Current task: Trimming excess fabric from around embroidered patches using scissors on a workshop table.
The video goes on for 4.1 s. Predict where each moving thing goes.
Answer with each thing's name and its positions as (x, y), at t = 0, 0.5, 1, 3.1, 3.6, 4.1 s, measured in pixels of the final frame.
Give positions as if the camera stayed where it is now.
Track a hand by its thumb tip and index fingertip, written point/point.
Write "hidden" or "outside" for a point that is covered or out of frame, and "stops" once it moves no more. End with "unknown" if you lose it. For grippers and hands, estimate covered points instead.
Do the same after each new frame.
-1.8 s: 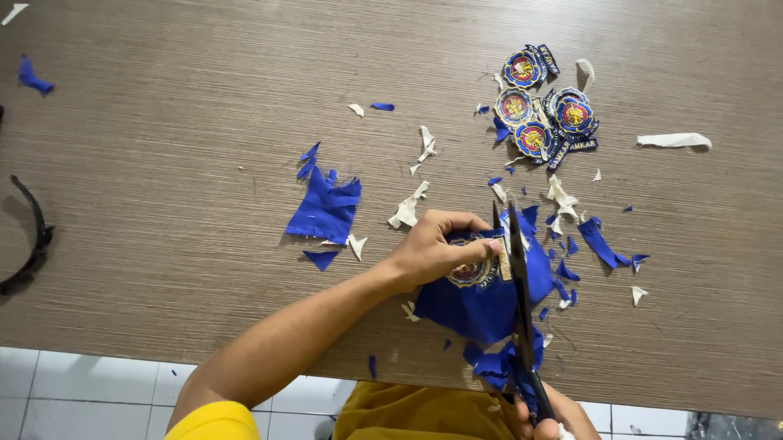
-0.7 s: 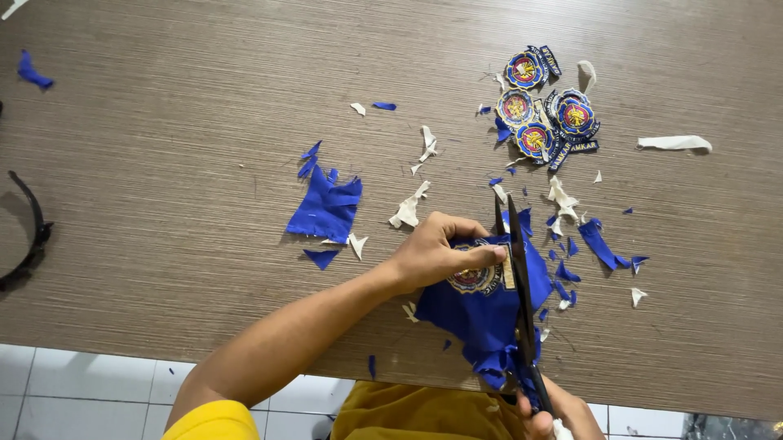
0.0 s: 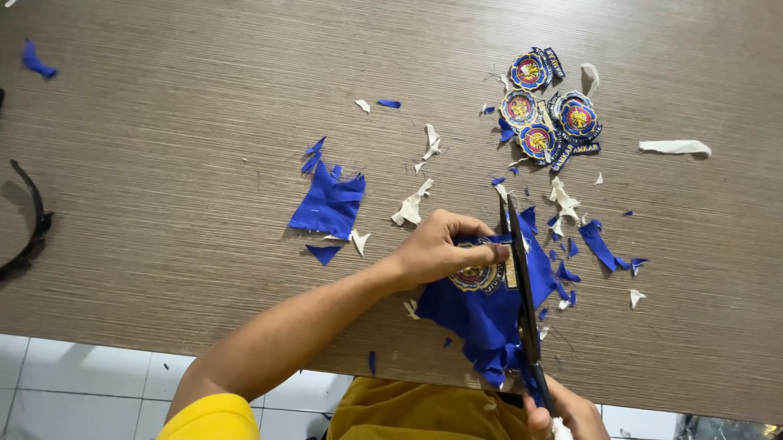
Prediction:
blue fabric with embroidered patch: (481, 286) (480, 288) (480, 289) (473, 210) (476, 222) (461, 223)
left hand: (505, 254)/(498, 259) (508, 258)/(500, 261) (508, 259)/(502, 262) (499, 234)/(494, 207) (511, 260)/(513, 238) (498, 249)/(503, 258)

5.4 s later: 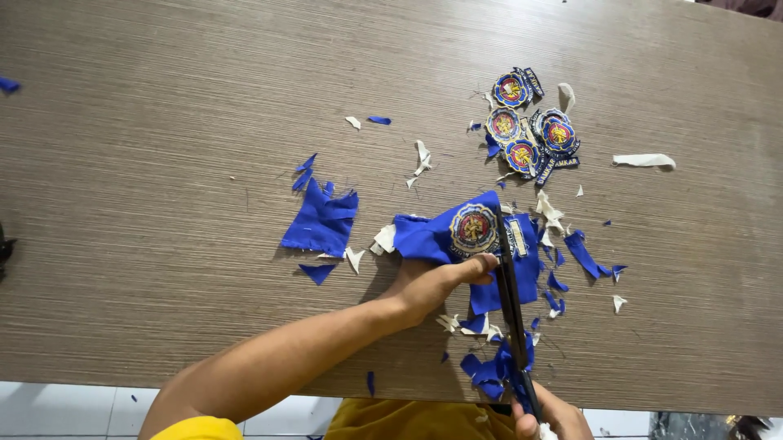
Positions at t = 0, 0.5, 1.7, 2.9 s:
blue fabric with embroidered patch: (455, 232) (454, 231) (457, 234) (476, 223)
left hand: (494, 262)/(496, 259) (480, 260)/(497, 260) (500, 263)/(494, 279) (492, 251)/(485, 234)

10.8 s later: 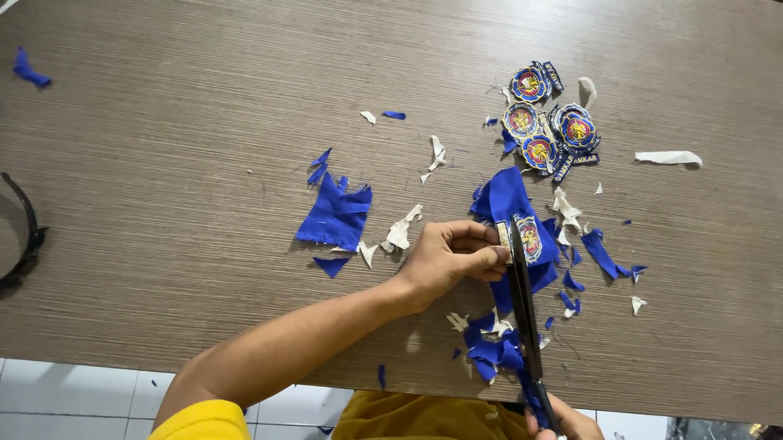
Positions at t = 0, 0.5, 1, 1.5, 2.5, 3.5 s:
large black scissors: hidden hidden (560, 344) (679, 298) (622, 228) (592, 224)
blue fabric with embroidered patch: (516, 222) (516, 221) (501, 214) (533, 239) (542, 250) (535, 271)
left hand: (501, 257)/(502, 246) (503, 256)/(502, 246) (498, 243)/(494, 236) (512, 286)/(517, 270) (515, 289)/(520, 282) (509, 279)/(516, 267)

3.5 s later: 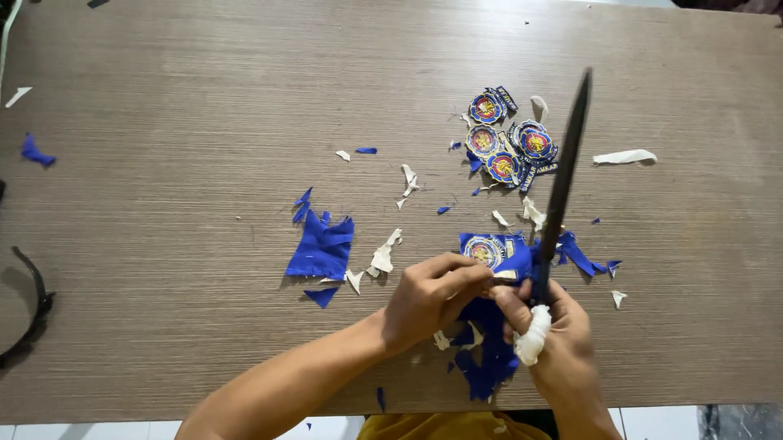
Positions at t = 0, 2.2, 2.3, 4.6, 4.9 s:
large black scissors: (553, 226) (586, 298) (594, 268) (538, 362) (538, 364)
blue fabric with embroidered patch: (508, 275) (498, 244) (510, 270) (480, 263) (479, 264)
left hand: (482, 285)/(487, 273) (463, 246)/(466, 256) (478, 264)/(481, 275) (485, 290)/(485, 254) (491, 292)/(491, 258)
right hand: (499, 294)/(523, 298) (544, 350)/(545, 338) (534, 320)/(543, 323) (555, 438)/outside outside

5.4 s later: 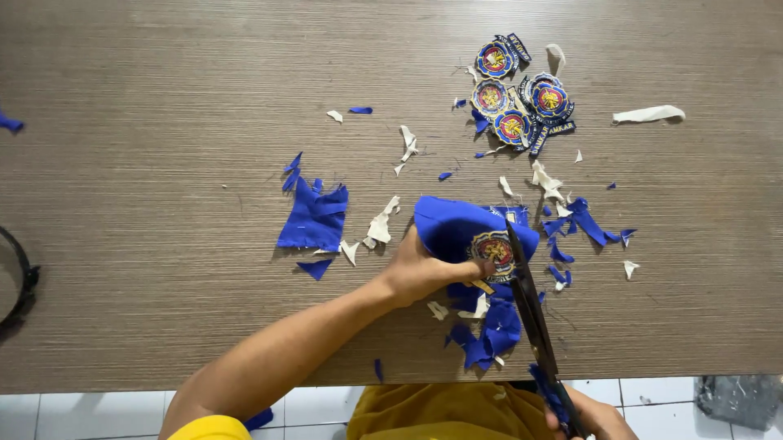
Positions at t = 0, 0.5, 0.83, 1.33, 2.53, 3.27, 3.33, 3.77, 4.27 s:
large black scissors: (538, 340) (538, 338) (538, 333) (542, 330) (547, 327) (549, 331) (549, 331) (549, 327) (542, 329)
blue fabric with embroidered patch: (476, 240) (477, 238) (478, 233) (489, 245) (489, 244) (491, 239) (490, 239) (490, 241) (502, 266)
left hand: (490, 270)/(491, 231) (488, 270)/(490, 231) (486, 257)/(484, 232) (497, 284)/(471, 276) (495, 279)/(473, 277) (497, 278)/(475, 281) (496, 278)/(479, 280) (496, 280)/(480, 283) (512, 300)/(522, 280)
right hand: (556, 407)/(539, 399) (551, 412)/(543, 412) (555, 409)/(541, 412) (557, 409)/(523, 412) (551, 399)/(538, 415) (555, 395)/(530, 404) (556, 397)/(531, 404) (559, 405)/(535, 408) (551, 412)/(516, 413)

